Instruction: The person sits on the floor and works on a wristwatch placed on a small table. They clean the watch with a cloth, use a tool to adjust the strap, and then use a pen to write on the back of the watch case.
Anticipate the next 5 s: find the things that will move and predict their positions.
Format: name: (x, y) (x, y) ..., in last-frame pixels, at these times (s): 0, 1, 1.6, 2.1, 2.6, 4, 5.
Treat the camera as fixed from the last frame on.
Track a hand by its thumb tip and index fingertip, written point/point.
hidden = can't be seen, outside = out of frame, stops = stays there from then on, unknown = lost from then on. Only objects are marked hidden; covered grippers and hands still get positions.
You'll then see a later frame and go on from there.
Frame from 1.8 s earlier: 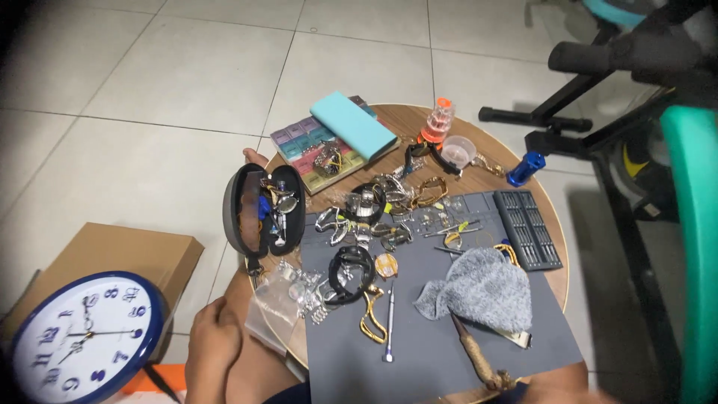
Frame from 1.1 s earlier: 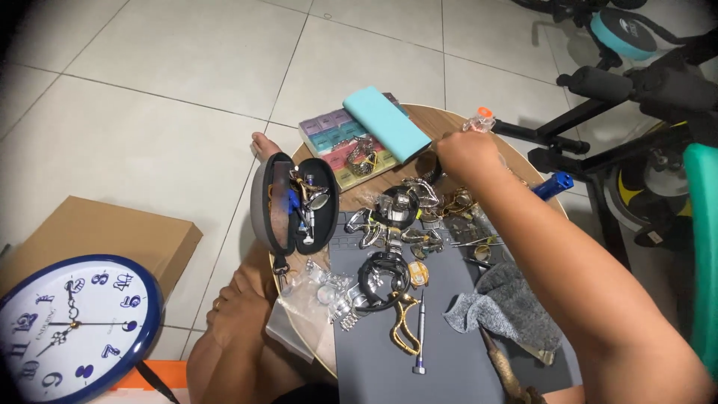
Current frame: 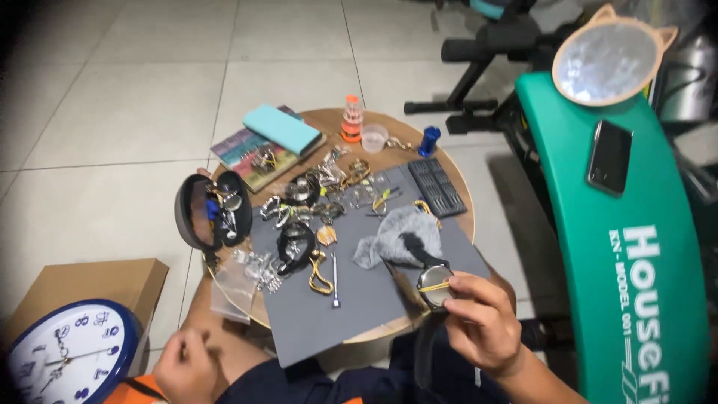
black leather-strap wristwatch: (435, 285) (378, 365) (382, 367) (379, 364) (381, 365) (374, 381) (339, 365)
gray cleaning cloth: (402, 239) (402, 239) (402, 239) (402, 239) (402, 239) (402, 239) (488, 283)
yellow rubber band: (434, 287) (375, 362) (380, 367) (378, 364) (379, 364) (372, 384) (338, 370)
left hand: (193, 333)/(207, 339) (380, 387)/(383, 342) (386, 393)/(394, 352) (382, 374)/(394, 372) (380, 372)/(380, 341) (379, 363)/(394, 390) (341, 373)/(357, 346)
right hand: (449, 311)/(449, 304) (389, 361)/(385, 355) (394, 367)/(399, 374) (393, 366)/(387, 361) (396, 369)/(394, 374) (389, 373)/(378, 348) (507, 315)/(504, 296)

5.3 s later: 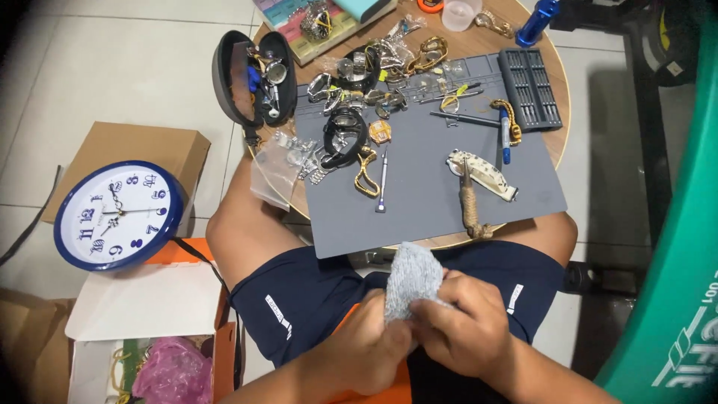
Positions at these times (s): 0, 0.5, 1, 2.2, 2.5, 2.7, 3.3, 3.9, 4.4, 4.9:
black leather-strap wristwatch: (392, 278) (418, 300) (427, 289) (392, 206) (391, 201) (387, 205) (346, 188) (347, 188) (371, 213) (385, 266)
gray cleaning cloth: (413, 283) (443, 263) (456, 268) (443, 271) (433, 282) (429, 305) (496, 113) (492, 127) stops
knife tool with twine-wrapped handle: (468, 203) (468, 203) (468, 203) (468, 203) (468, 203) (468, 203) (468, 203) (495, 270) (460, 286) (479, 279)
yellow rubber band: (390, 285) (412, 309) hidden (396, 206) (396, 200) (390, 204) (348, 184) (350, 184) (373, 216) (391, 263)
left hand: (404, 322)/(432, 320) (414, 316)/(441, 301) (427, 301)/(444, 286) (373, 200)/(397, 176) (372, 196)/(393, 170) (365, 195)/(390, 169) (321, 177)/(350, 159) (329, 189)/(348, 186) (396, 237)/(368, 171) (419, 258)/(400, 230)
right hand: (421, 308)/(418, 300) (471, 254)/(468, 252) (454, 290)/(433, 252) (467, 262)/(421, 265) (411, 297)/(418, 301) (416, 322)/(430, 335) (479, 151)/(532, 93) (509, 252)/(493, 236) (428, 294)/(467, 264) (445, 273)/(489, 258)

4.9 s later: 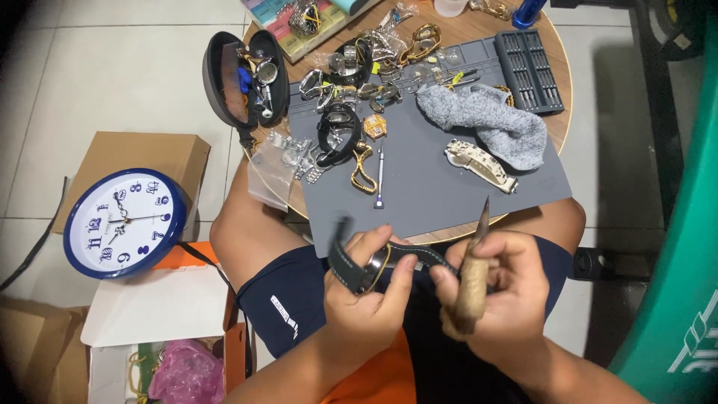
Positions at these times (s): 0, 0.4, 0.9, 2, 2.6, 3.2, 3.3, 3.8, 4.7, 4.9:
black leather-strap wristwatch: (376, 269) (365, 322) (351, 263) (361, 248) (369, 250) (368, 258) (364, 253) (346, 249) (394, 277) (395, 279)
knife tool with twine-wrapped handle: (472, 277) (460, 334) (501, 274) (481, 268) (461, 332) (455, 330) (456, 329) (506, 231) (421, 171) (421, 171)
yellow rubber band: (380, 267) (370, 315) (353, 263) (364, 249) (377, 243) (375, 250) (371, 245) (353, 241) (398, 281) (397, 284)
left hand: (409, 260)/(387, 234) (412, 278)/(394, 283) (395, 267)/(390, 238) (391, 260)/(398, 229) (365, 250)/(404, 235) (365, 258)/(397, 236) (363, 258)/(391, 232) (342, 253)/(379, 232) (368, 251)/(428, 255) (377, 255)/(432, 248)
right hand: (438, 273)/(481, 256) (435, 322)/(452, 324) (462, 275)/(503, 255) (453, 266)/(475, 244) (436, 335)/(446, 301) (432, 333)/(444, 305) (429, 326)/(438, 297) (478, 226)/(490, 217) (418, 295)/(424, 269) (416, 291)/(411, 265)

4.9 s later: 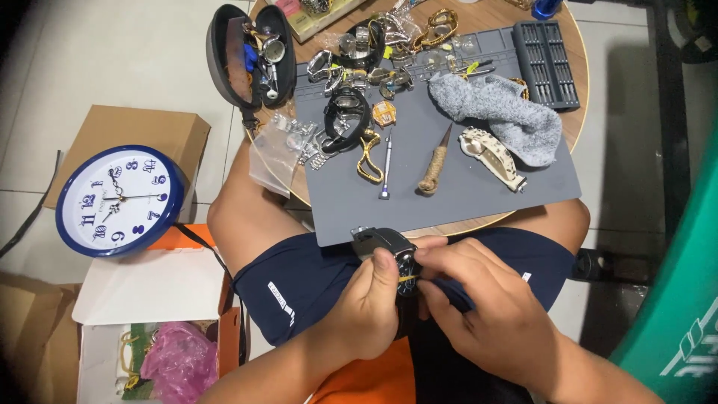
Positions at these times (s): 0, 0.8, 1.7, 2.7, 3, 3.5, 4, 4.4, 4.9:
black leather-strap wristwatch: (405, 273) (413, 268) (420, 252) (429, 276) (426, 293) (415, 287) (401, 295) (416, 295) (421, 287)
yellow rubber band: (406, 278) (412, 276) (418, 258) (430, 283) (424, 300) (430, 292) (392, 299) (426, 282) (421, 283)
left hand: (389, 247)/(444, 243) (427, 283)/(422, 293) (420, 267)/(416, 237) (422, 291)/(425, 250) (424, 326)/(429, 271) (403, 297)/(431, 259) (388, 308)/(415, 313) (416, 312)/(397, 314) (426, 313)/(421, 311)
right hand: (427, 287)/(423, 259) (432, 273)/(436, 280) (438, 260)/(436, 268) (459, 306)/(444, 300) (495, 277)/(440, 282) (465, 270)/(470, 279) (452, 262)/(456, 280) (439, 267)/(440, 279) (438, 262)/(437, 273)

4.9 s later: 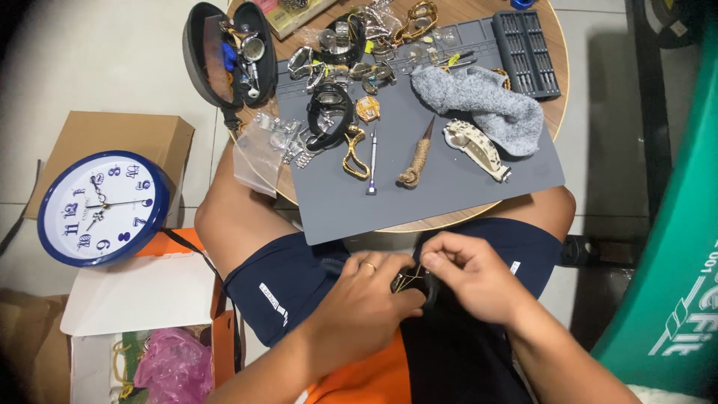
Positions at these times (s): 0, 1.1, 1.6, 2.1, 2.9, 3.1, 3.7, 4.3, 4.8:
black leather-strap wristwatch: (408, 283) (379, 263) (333, 242) (319, 279) (347, 270) (349, 265) (359, 269) (364, 280) (353, 260)
yellow rubber band: (408, 278) (393, 301) (385, 282) (375, 288) (370, 301) (377, 287) (375, 278) (388, 293) (368, 273)
left hand: (415, 308)/(410, 306) (347, 219)/(359, 229) (309, 204)/(323, 205) (339, 224)/(349, 235) (331, 216)/(349, 226) (316, 222)/(334, 231) (323, 231)/(334, 249) (338, 244)/(334, 266) (317, 219)/(317, 245)
right hand: (425, 257)/(425, 268) (407, 334)/(428, 326) (402, 297)/(410, 291) (406, 293)/(420, 294) (395, 343)/(395, 341) (397, 314)/(398, 310) (392, 284)/(389, 283) (449, 300)/(421, 294) (431, 290)/(417, 292)

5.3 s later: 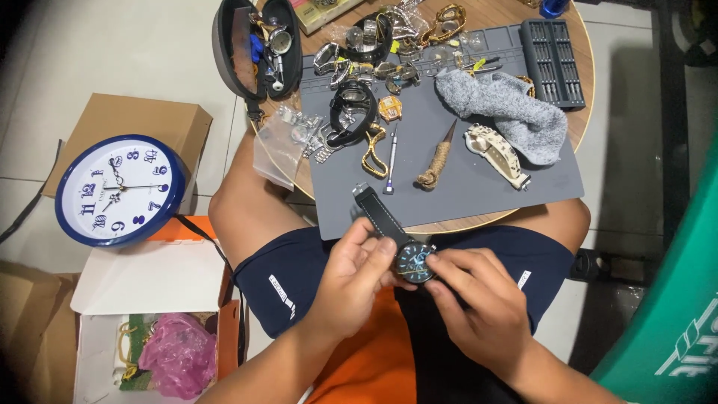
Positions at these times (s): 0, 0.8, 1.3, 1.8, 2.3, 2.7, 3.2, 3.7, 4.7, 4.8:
black leather-strap wristwatch: (415, 263) (417, 271) (415, 270) (395, 253) (363, 244) (379, 262) (400, 288) (406, 280) (352, 222) (349, 219)
yellow rubber band: (415, 270) (437, 276) (440, 280) (469, 270) (439, 271) (428, 273) (428, 284) (412, 296) (402, 280) (397, 275)
left hand: (390, 243)/(399, 235) (410, 272)/(417, 242) (419, 281)/(416, 254) (394, 252)/(390, 223) (358, 234)/(373, 214) (375, 245)/(397, 227) (395, 271)/(418, 253) (400, 266)/(415, 248) (348, 215)/(353, 196) (344, 210)/(349, 191)
right hand: (433, 281)/(429, 262) (438, 291)/(449, 260) (451, 286)/(460, 281) (536, 306)/(519, 276) (486, 271)/(493, 262) (470, 273)/(476, 258) (443, 268)/(458, 263) (430, 316)/(423, 293) (441, 335)/(445, 323) (434, 321)/(433, 312)

